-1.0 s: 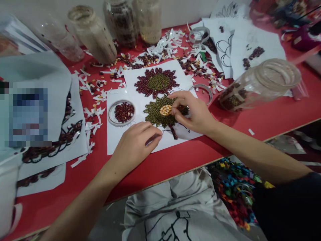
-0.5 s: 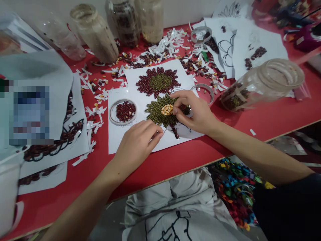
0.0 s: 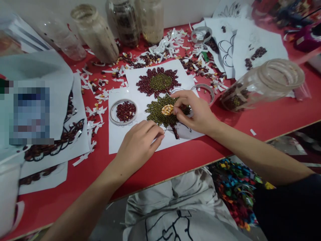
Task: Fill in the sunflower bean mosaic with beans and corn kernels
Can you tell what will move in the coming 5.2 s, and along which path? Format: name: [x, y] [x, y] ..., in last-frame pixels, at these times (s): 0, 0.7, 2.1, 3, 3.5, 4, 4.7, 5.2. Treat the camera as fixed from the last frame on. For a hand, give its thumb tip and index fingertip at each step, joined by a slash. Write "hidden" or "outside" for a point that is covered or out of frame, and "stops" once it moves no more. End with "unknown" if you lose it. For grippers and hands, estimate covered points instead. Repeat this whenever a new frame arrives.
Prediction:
small white tape strip: hidden hidden hidden [171, 116] [182, 115] [185, 117] [164, 132] [164, 132]
tiny white backing paper scrap: [165, 131] [164, 131] [165, 156] stops
left hand: [162, 135]/[161, 138] [158, 133]/[159, 134] [164, 163]/[162, 174] [154, 147]/[156, 154] [148, 126]/[141, 132] [160, 190]/[161, 194] [162, 135]/[163, 135] [160, 133]/[161, 136]
right hand: [177, 112]/[169, 99] [178, 113]/[169, 100] [177, 112]/[170, 103] [180, 115]/[173, 117] [188, 107]/[184, 117] [190, 101]/[186, 117] [179, 129]/[167, 135] [170, 131]/[159, 118]

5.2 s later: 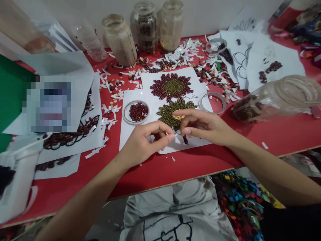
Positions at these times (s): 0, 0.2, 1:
small white tape strip: [176, 135] [180, 117] [190, 118]
left hand: [173, 136]/[173, 139] [172, 133]/[181, 123] [175, 139]/[189, 120]
right hand: [183, 135]/[172, 121] [183, 128]/[181, 123] [192, 121]/[191, 123]

